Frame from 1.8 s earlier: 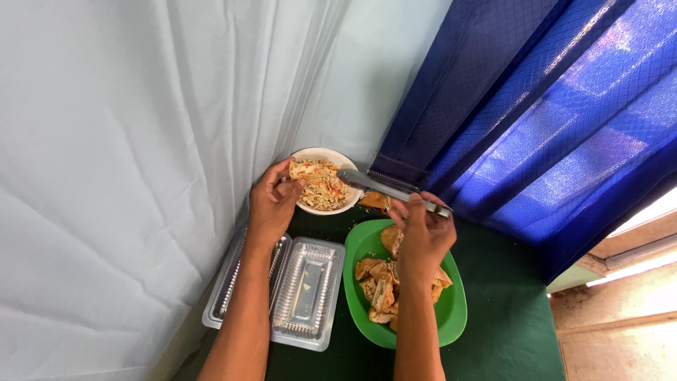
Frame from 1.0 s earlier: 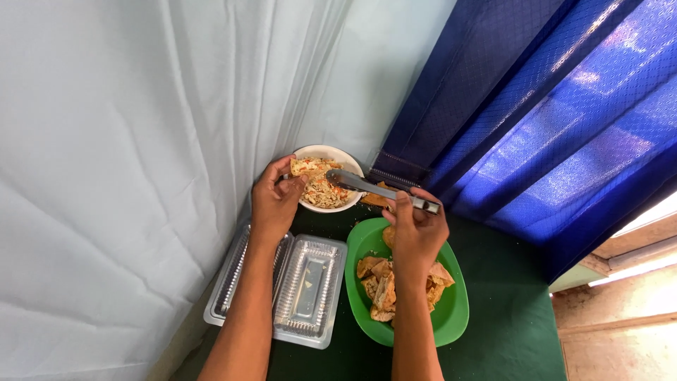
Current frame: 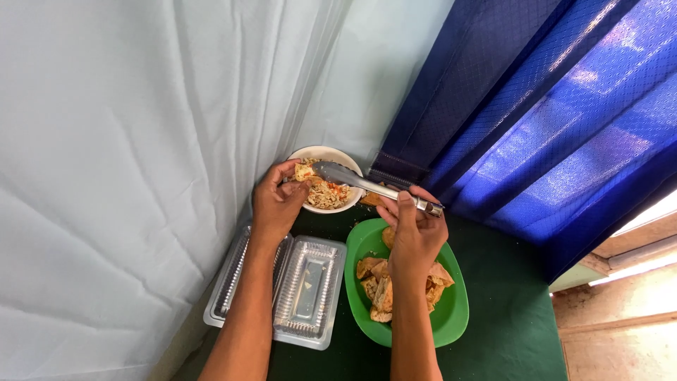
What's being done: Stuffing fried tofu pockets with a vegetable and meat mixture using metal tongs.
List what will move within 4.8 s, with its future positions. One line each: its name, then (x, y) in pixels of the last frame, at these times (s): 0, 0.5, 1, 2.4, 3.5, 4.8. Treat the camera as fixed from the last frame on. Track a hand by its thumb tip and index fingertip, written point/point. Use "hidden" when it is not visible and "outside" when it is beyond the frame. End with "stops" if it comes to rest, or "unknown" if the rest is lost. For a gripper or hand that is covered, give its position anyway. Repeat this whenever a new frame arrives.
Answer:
metal tongs: (379, 188) (382, 191) (381, 198) (371, 168) (360, 154) (367, 158)
fried tofu pocket: (307, 173) (313, 178) (317, 185) (304, 166) stops
left hand: (309, 183)/(299, 160) (317, 194)/(311, 165) (319, 202)/(314, 174) (307, 175)/(292, 156) stops
right hand: (406, 193)/(412, 190) (417, 193)/(419, 192) (413, 197)/(414, 198) (384, 156)/(395, 158) (378, 143)/(380, 137) (382, 146)/(387, 148)

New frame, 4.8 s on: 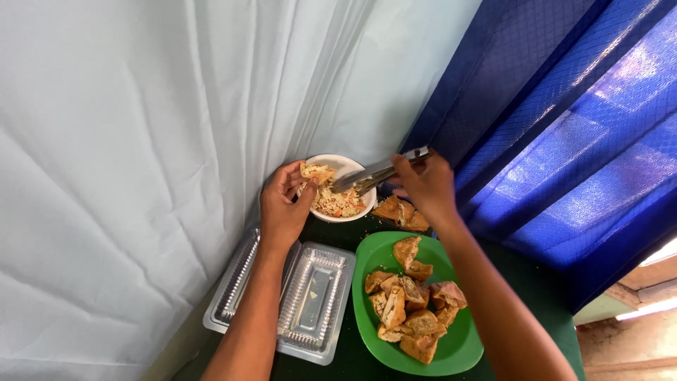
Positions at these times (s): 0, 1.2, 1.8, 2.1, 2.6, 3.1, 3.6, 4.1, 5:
metal tongs: (381, 171) (373, 174) (379, 178) (370, 185) (378, 164) (372, 188) (370, 168) (383, 177) (361, 198)
right hand: (396, 159)/(401, 163) (379, 172)/(389, 161) (389, 176)/(399, 164) (387, 177)/(390, 177) (388, 159)/(395, 151) (383, 192)/(388, 181) (382, 161)/(383, 158) (402, 164)/(406, 170) (371, 204)/(376, 185)

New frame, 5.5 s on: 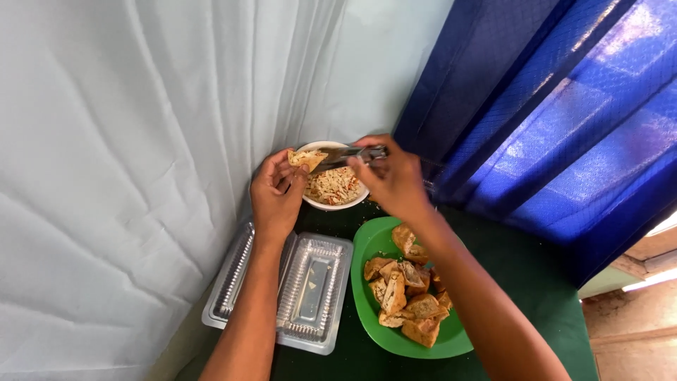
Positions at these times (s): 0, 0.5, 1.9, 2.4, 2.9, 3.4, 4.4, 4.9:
metal tongs: (349, 157) (384, 153) (376, 169) (374, 153) (368, 178) (384, 173) (372, 159) (395, 147)
right hand: (353, 162)/(359, 145) (400, 147)/(405, 140) (387, 153)/(394, 160) (394, 140)/(396, 138) (381, 184)/(380, 166) (397, 178)/(400, 158) (381, 162)/(386, 146) (429, 143)/(433, 134)

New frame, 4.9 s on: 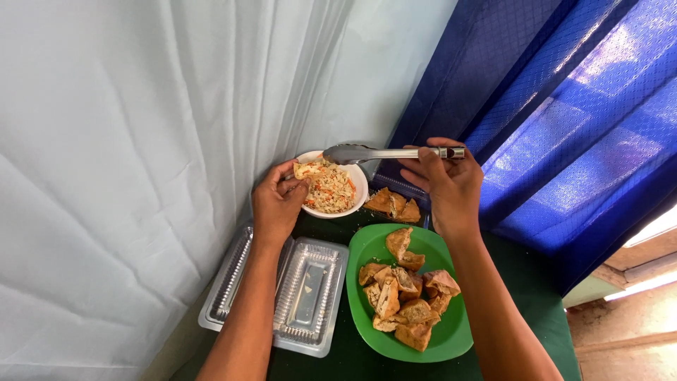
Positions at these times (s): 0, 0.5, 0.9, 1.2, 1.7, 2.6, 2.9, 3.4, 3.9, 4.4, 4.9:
metal tongs: (394, 153) (384, 156) (385, 155) (382, 159) (394, 154) (397, 166) (389, 167) (386, 165) stops
right hand: (425, 151)/(429, 142) (417, 151)/(421, 143) (415, 151)/(420, 144) (413, 153)/(417, 148) (427, 151)/(430, 146) (418, 163)/(425, 156) (400, 167)/(410, 158) (401, 162)/(410, 157) (403, 159)/(410, 157) (397, 160)/(406, 153) (419, 157)/(424, 150)

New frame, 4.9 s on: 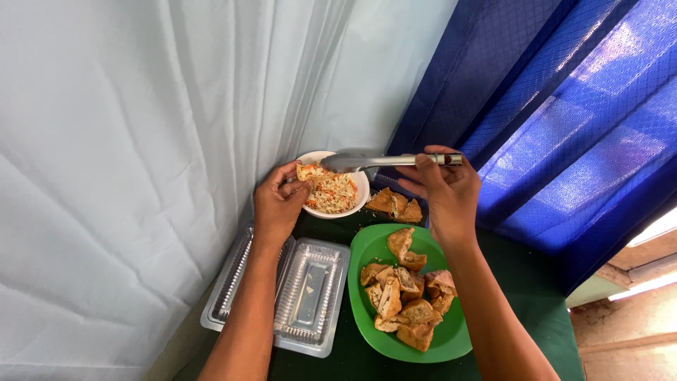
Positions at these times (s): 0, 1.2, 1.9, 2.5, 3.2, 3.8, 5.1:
metal tongs: (390, 161) (406, 162) (396, 159) (379, 165) (380, 170) (375, 170) (370, 172)
right hand: (421, 157)/(426, 150) (431, 156)/(437, 156) (427, 153)/(430, 152) (412, 157)/(410, 161) (411, 161)/(407, 170) (407, 159)/(404, 172) (402, 161)/(401, 174)

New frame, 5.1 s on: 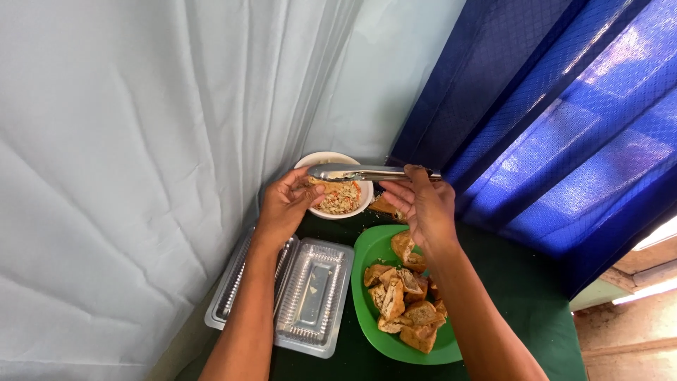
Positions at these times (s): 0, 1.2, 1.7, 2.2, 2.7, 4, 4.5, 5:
metal tongs: (374, 174) (402, 176) (381, 180) (357, 154) (371, 155) stops
fried tofu pocket: (323, 183) (322, 175) (323, 174) (352, 144) (348, 273) (350, 342) (350, 344) (350, 314)
left hand: (322, 188)/(316, 169) (319, 187)/(311, 167) (321, 184)/(309, 164) (343, 159)/(338, 132) (345, 294)/(330, 262) (343, 358)/(329, 324) (341, 363)/(329, 326) (342, 329)/(334, 297)
right hand: (407, 163)/(405, 176) (438, 168)/(433, 178) (399, 184)/(410, 176) (392, 204)/(397, 192) (374, 311)/(373, 302) (371, 351)/(360, 348) (379, 362)/(361, 371) (385, 330)/(370, 328)

